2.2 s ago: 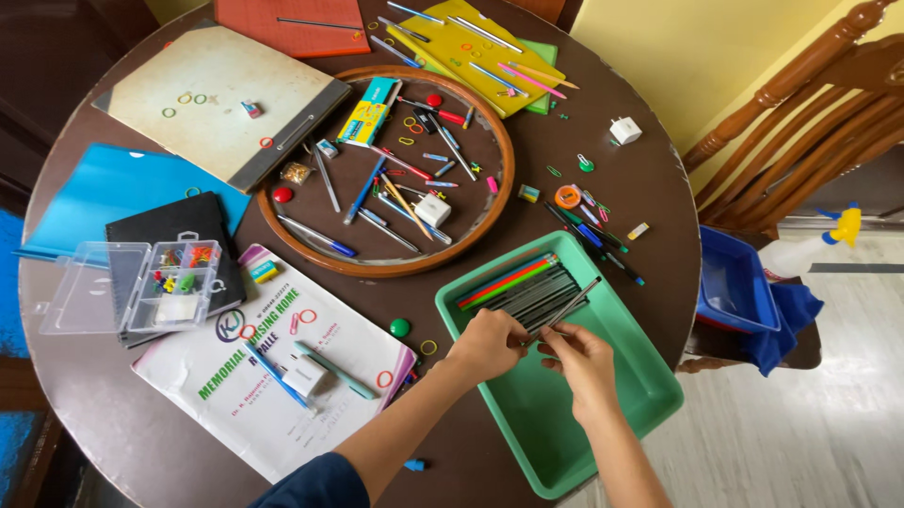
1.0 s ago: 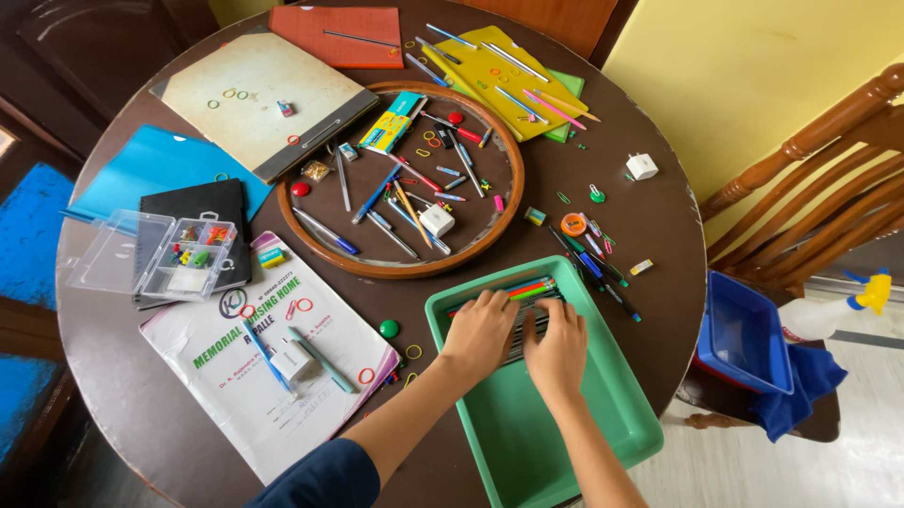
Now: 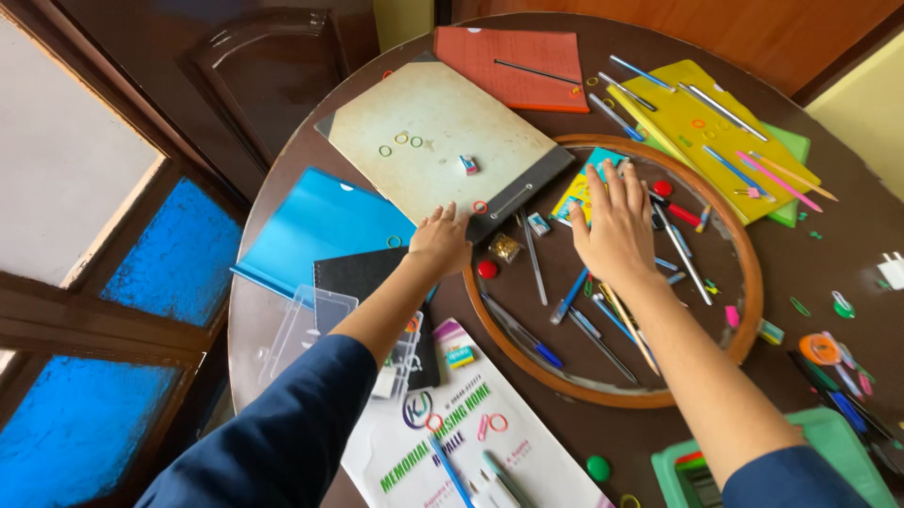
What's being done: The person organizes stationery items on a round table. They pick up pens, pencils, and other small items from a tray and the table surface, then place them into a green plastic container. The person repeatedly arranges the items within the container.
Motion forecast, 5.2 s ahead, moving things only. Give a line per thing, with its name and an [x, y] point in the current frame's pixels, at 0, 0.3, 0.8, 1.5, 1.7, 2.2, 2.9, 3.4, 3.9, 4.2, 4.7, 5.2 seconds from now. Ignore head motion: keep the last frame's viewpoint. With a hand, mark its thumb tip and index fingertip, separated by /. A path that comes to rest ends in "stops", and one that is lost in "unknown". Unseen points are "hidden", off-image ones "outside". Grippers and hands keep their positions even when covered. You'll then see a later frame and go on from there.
black and grey striped pencil: [538, 72] [538, 72] [538, 72] [501, 47] [511, 45] [704, 300] outside outside outside hidden hidden hidden
left hand: [468, 245]/[466, 207] [473, 237]/[470, 201] [455, 218]/[457, 207] [459, 232]/[461, 202] [458, 243]/[458, 205] [539, 301]/[536, 269] outside outside outside outside/[812, 468] outside/[832, 482] outside/[833, 475]
right hand: [572, 206]/[593, 166] [557, 127]/[572, 97] [514, 89]/[523, 57] [506, 51]/[507, 47] [518, 57]/[520, 48] [711, 303]/[788, 259] outside outside outside outside outside outside

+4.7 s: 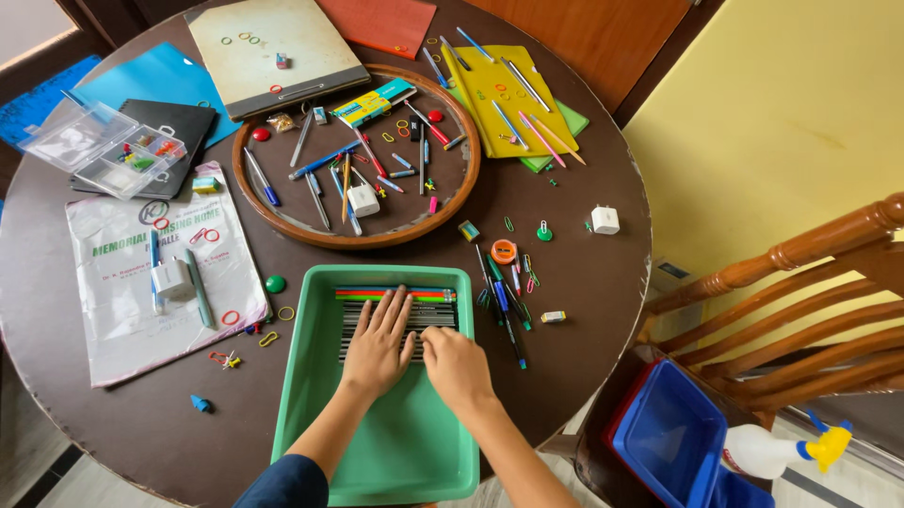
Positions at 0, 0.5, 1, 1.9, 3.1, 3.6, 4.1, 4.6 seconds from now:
black and grey striped pencil: [530, 86] [530, 86] [530, 86] [524, 78] [412, 293] [407, 361] [418, 368] hidden
left hand: [412, 334]/[405, 294] [410, 328]/[404, 286] [428, 285]/[420, 259] [527, 93]/[520, 81] [385, 291]/[400, 281] [375, 372]/[383, 367] [392, 366]/[399, 349] [427, 326]/[409, 286]
right hand: [426, 344]/[427, 342] [492, 182]/[492, 181] [544, 106]/[544, 106] [550, 92]/[552, 92] [433, 291]/[431, 284] [426, 370]/[425, 368] [441, 369]/[435, 367] [455, 207]/[461, 210]

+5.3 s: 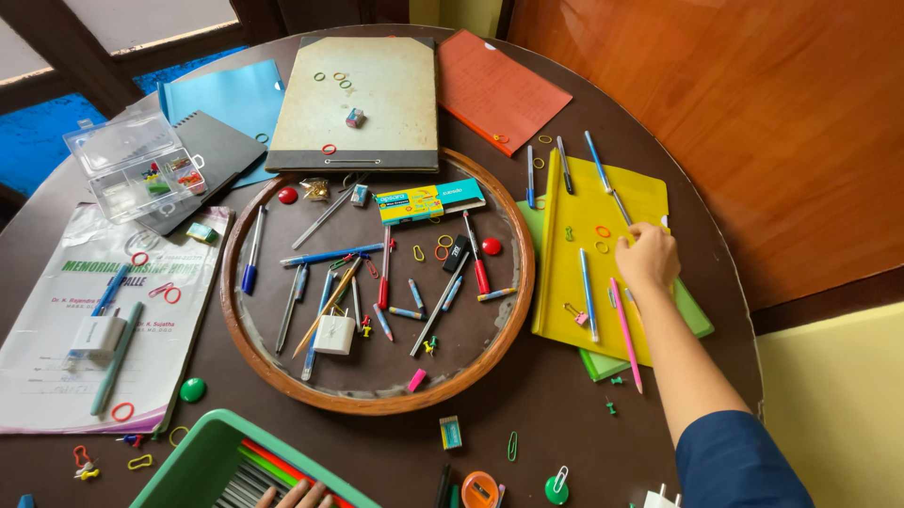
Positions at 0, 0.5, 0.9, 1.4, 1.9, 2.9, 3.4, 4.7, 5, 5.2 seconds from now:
black and grey striped pencil: [627, 220] [634, 227] [608, 220] [483, 332] outside outside outside hidden hidden hidden
black and grey striped pencil: [441, 303] [441, 303] [441, 303] [441, 303] [441, 303] [441, 303] [441, 303] [443, 293] [443, 300] [427, 321]
left hand: outside/[331, 480] outside/[331, 492] outside/[332, 490] outside/[320, 491] outside outside outside outside stops
right hand: [623, 238]/[631, 231] [648, 248]/[649, 249] [620, 252]/[626, 254] [474, 390]/[483, 385] outside outside outside [422, 334]/[435, 343] [423, 336]/[439, 348] [417, 353]/[432, 370]

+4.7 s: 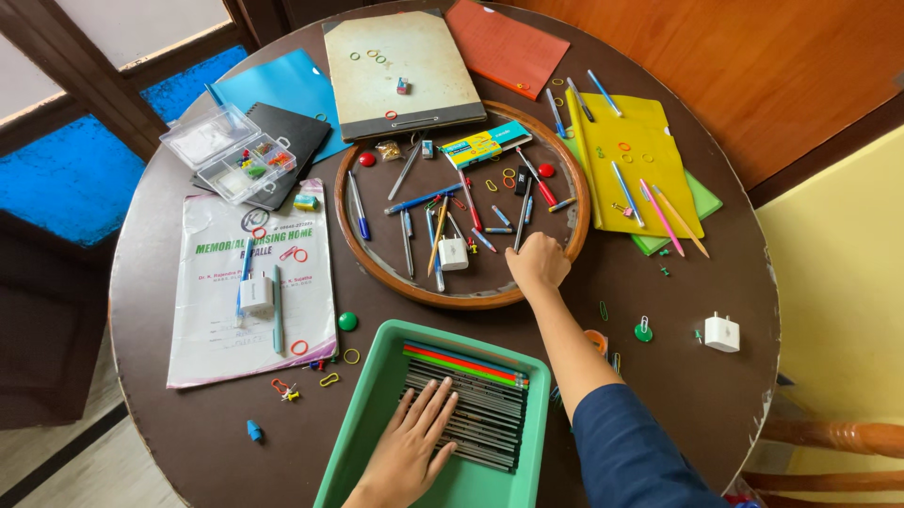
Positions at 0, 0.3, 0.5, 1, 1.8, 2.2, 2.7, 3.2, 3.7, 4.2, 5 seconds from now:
black and grey striped pencil: [523, 214] [526, 218] [528, 230] [479, 316] [446, 445] [453, 456] [447, 464] [434, 466] [444, 456] hidden hidden
orange-yellow pencil: [438, 236] [438, 236] [438, 236] [438, 236] [438, 236] [438, 236] [438, 236] [438, 236] [437, 225] [450, 369] [444, 479]
left hand: [455, 444]/[452, 393] [454, 446]/[451, 395] [453, 443]/[450, 391] [455, 367]/[464, 345] [433, 429]/[448, 426] [442, 461]/[447, 412] [444, 469]/[447, 417] [434, 291]/[429, 277] [429, 250]/[426, 247] [401, 371]/[408, 362] [411, 464]/[412, 462]
right hand: [511, 251]/[522, 257] [515, 250]/[529, 257] [525, 256]/[539, 266] [484, 374]/[494, 382] [472, 451]/[472, 436] [481, 458]/[484, 428] [454, 462]/[480, 420] [465, 445]/[480, 413] [475, 439]/[486, 413] [488, 448]/[512, 413] [480, 498]/[478, 494]

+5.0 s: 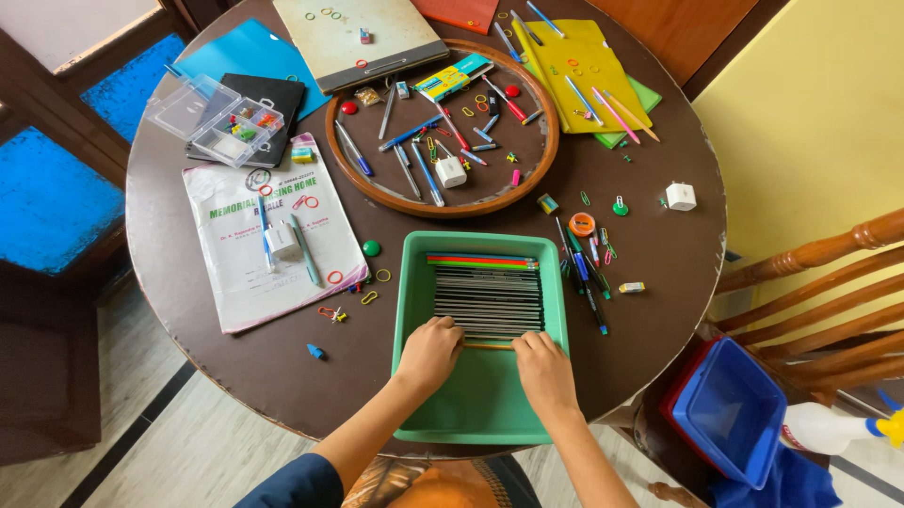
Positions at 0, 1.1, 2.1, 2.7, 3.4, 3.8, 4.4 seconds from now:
orange-yellow pencil: [487, 347] [508, 339] stops
pink pencil: [616, 116] [616, 116] [616, 116] [610, 109] [628, 112] [540, 221] [502, 347]
yellow pencil with silver end: [633, 116] [633, 116] [633, 116] [626, 103] [641, 98] [634, 164] [570, 269]
left hand: [456, 344]/[456, 343] [513, 319]/[499, 285] [625, 120]/[614, 125] [626, 115]/[617, 113] [609, 116]/[605, 112] [511, 224]/[518, 212] [473, 345]/[478, 339]
right hand: [520, 352]/[517, 349] [549, 273]/[550, 271] [676, 113]/[680, 108] [649, 110]/[653, 109] [650, 116]/[655, 117] [637, 190]/[631, 190] [575, 302]/[569, 301]

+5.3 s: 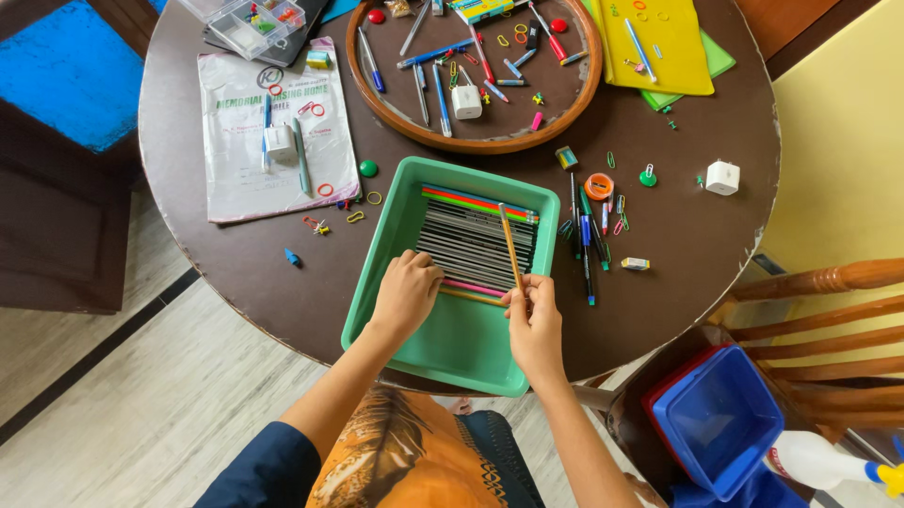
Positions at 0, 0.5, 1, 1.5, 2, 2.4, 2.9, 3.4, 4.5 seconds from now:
yellow pencil with silver end: [513, 254] [486, 265] [474, 268] [472, 264] [472, 260] [509, 278] [447, 314] [459, 306] hidden
left hand: [438, 278]/[440, 278] [426, 281]/[427, 285] [425, 279]/[423, 277] [429, 270]/[428, 271] [444, 306]/[455, 275] [453, 286]/[450, 283] [430, 312]/[437, 310] [439, 309]/[456, 290] [457, 274]/[460, 232]
right hand: [513, 291]/[518, 285] [492, 295]/[493, 290] [483, 297]/[487, 289] [486, 284]/[490, 280] [489, 281]/[495, 277] [506, 284]/[501, 283] [457, 315]/[459, 325] [476, 310]/[477, 308] [470, 268]/[487, 234]

